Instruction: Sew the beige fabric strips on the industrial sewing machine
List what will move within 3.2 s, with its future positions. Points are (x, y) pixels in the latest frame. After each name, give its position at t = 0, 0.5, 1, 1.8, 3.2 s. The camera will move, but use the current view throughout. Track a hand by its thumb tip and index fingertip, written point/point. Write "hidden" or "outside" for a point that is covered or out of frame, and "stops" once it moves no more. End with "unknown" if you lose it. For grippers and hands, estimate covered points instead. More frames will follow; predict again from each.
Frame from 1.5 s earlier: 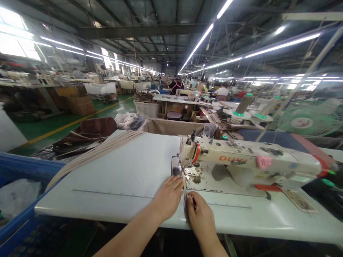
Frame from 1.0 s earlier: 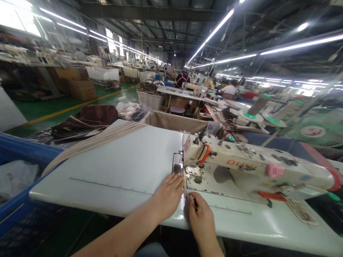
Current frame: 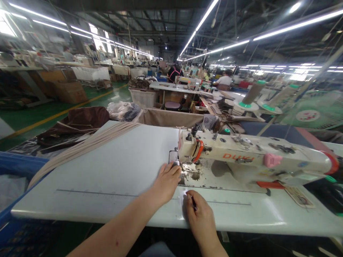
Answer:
beige fabric strip: (180, 153) (179, 146) (178, 152) (176, 163) (155, 174)
small dark thread snips: (193, 203) (193, 204) (194, 205) (192, 206) (207, 212)
left hand: (177, 177)/(182, 170) (176, 168)/(180, 166) (180, 160)/(184, 158) (175, 168)/(175, 169) (179, 201)/(185, 180)
right hand: (190, 197)/(186, 197) (191, 199)/(186, 197) (192, 200)/(187, 199) (191, 202)/(187, 202) (198, 201)/(193, 204)

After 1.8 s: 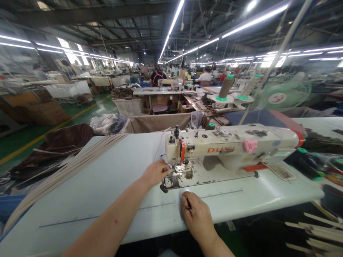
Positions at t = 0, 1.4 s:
beige fabric strip: (168, 166) (149, 182)
small dark thread snips: (189, 205) (201, 207)
left hand: (168, 171)/(169, 172) (176, 204)/(179, 181)

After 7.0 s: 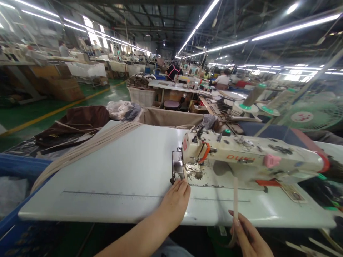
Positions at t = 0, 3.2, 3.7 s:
beige fabric strip: hidden (187, 176) (158, 147)
left hand: (184, 195)/(190, 186) (176, 149)/(174, 152) (163, 166)/(159, 166)

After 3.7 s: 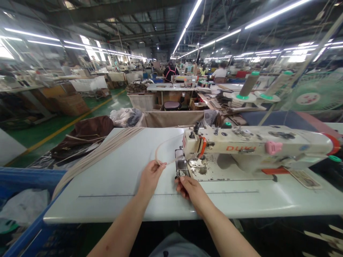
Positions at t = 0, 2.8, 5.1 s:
beige fabric strip: (159, 147) (186, 157) (187, 166)
translucent white plastic bag: (28, 206) (17, 204) (36, 202)
left hand: (166, 164)/(162, 166) (24, 202)/(30, 196) (94, 198)/(84, 216)
right hand: (179, 175)/(175, 182) (192, 188)/(190, 172) (193, 186)/(191, 175)

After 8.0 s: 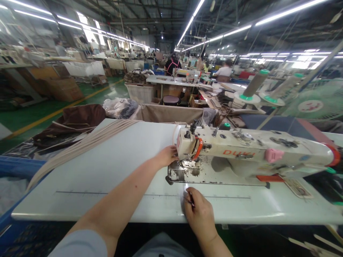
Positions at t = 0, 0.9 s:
left hand: (178, 158)/(181, 154) (171, 163)/(174, 158)

